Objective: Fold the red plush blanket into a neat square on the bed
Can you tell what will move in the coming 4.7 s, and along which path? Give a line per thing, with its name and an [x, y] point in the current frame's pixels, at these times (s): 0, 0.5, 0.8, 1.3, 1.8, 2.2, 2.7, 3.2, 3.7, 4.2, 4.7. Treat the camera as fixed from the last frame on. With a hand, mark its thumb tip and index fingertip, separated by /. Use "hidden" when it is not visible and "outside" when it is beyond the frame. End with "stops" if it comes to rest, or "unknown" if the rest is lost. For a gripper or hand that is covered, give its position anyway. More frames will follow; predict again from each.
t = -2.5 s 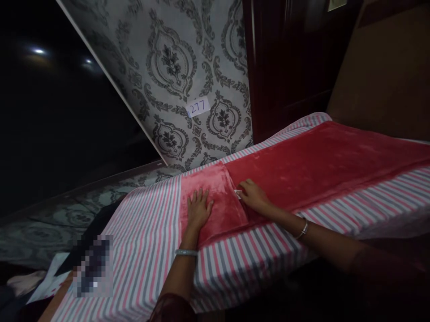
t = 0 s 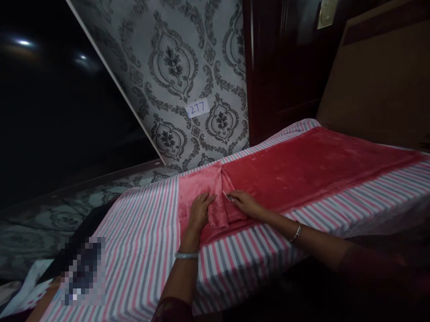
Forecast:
red plush blanket: [277, 176] [276, 177] [275, 177] [275, 176] [277, 176] [276, 175] [270, 174] [268, 182] [273, 176] [276, 177] [277, 179]
left hand: [211, 205]/[216, 197] [199, 202]/[208, 193] [200, 202]/[208, 193] [215, 204]/[218, 198] [239, 216]/[233, 196] [205, 204]/[200, 192] [202, 207]/[197, 195] [204, 208]/[198, 196] [204, 207]/[198, 195] [205, 206]/[198, 194] [186, 216]/[182, 214]
right hand: [231, 200]/[226, 201] [231, 207]/[222, 202] [225, 217]/[220, 202] [228, 222]/[222, 209] [241, 200]/[233, 197] [214, 198]/[210, 187] [208, 187]/[205, 175] [210, 178]/[212, 170] [207, 192]/[208, 179] [214, 200]/[215, 186] [219, 215]/[217, 198]

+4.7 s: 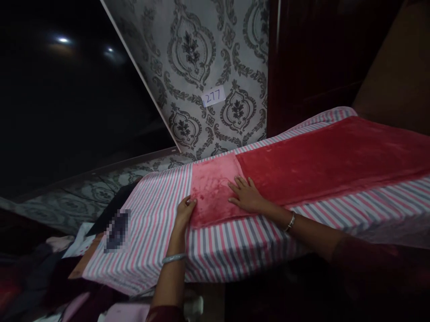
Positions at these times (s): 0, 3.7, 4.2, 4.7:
red plush blanket: [290, 170] [239, 180] [251, 176] [258, 171]
left hand: [197, 198]/[194, 196] [199, 181]/[197, 174] [215, 182]/[219, 178] [221, 178]/[219, 175]
right hand: [227, 200]/[227, 185] [253, 196]/[246, 184] [409, 151]/[416, 142] [401, 152]/[403, 154]

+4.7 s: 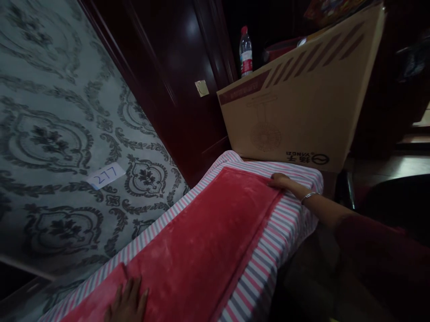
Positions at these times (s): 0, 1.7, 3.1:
red plush blanket: [188, 252] [181, 291] [157, 298]
left hand: [144, 293]/[145, 282] [176, 229]/[171, 226] [188, 261]/[173, 243]
right hand: [269, 185]/[271, 184] [214, 298]/[204, 293] [250, 273]/[235, 259]

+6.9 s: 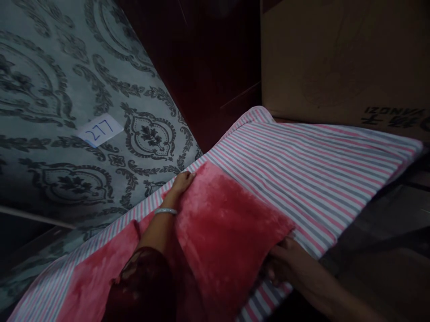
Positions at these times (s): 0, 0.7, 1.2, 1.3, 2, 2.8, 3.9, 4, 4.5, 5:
red plush blanket: [191, 255] [182, 263] [172, 265] [176, 258] [173, 259] [202, 223] [179, 261] [178, 262] [176, 266] [174, 255]
left hand: [195, 174]/[193, 180] [181, 187]/[178, 191] unknown
right hand: [256, 245]/[256, 248] [234, 278]/[236, 286] [223, 310]/[219, 305] [222, 309]/[218, 303] [269, 231]/[274, 232] [275, 227]/[271, 237] [276, 234]/[282, 237] [278, 237]/[286, 238] [227, 239]/[239, 198] [230, 230]/[245, 198]

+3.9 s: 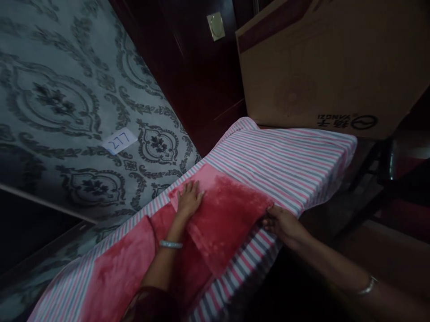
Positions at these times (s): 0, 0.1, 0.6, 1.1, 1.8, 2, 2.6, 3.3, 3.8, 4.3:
red plush blanket: [189, 238] [188, 239] [187, 244] [184, 236] [183, 236] [183, 239] [189, 251] [189, 247] stops
left hand: [204, 192]/[198, 183] [202, 199]/[196, 189] [204, 202]/[196, 191] [226, 191]/[225, 187] [204, 186]/[208, 185] [206, 198]/[203, 190] [180, 213]/[176, 205] [207, 213]/[196, 200] [188, 236]/[185, 227] [164, 256]/[157, 251]
right hand: [261, 207]/[265, 208] [262, 209]/[267, 209] [225, 213]/[233, 184] [228, 213]/[239, 188] [227, 213]/[238, 188] [228, 213]/[238, 188] [226, 207]/[224, 192] [220, 201]/[218, 187] [222, 205]/[220, 190] [222, 205]/[220, 190]

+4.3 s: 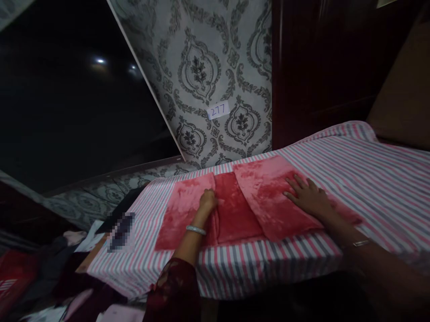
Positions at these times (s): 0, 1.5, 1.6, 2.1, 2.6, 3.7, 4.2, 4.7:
left hand: [219, 200]/[214, 194] [224, 187]/[223, 182] [224, 187]/[224, 182] [224, 187]/[223, 182] [224, 187]/[224, 182] [236, 169]/[236, 166] unknown
right hand: [284, 191]/[286, 179] [271, 235]/[261, 219] [274, 224]/[264, 217] [270, 220]/[262, 209] [268, 210]/[257, 203] [255, 234]/[246, 215] [254, 241]/[246, 216] [260, 218]/[255, 214]

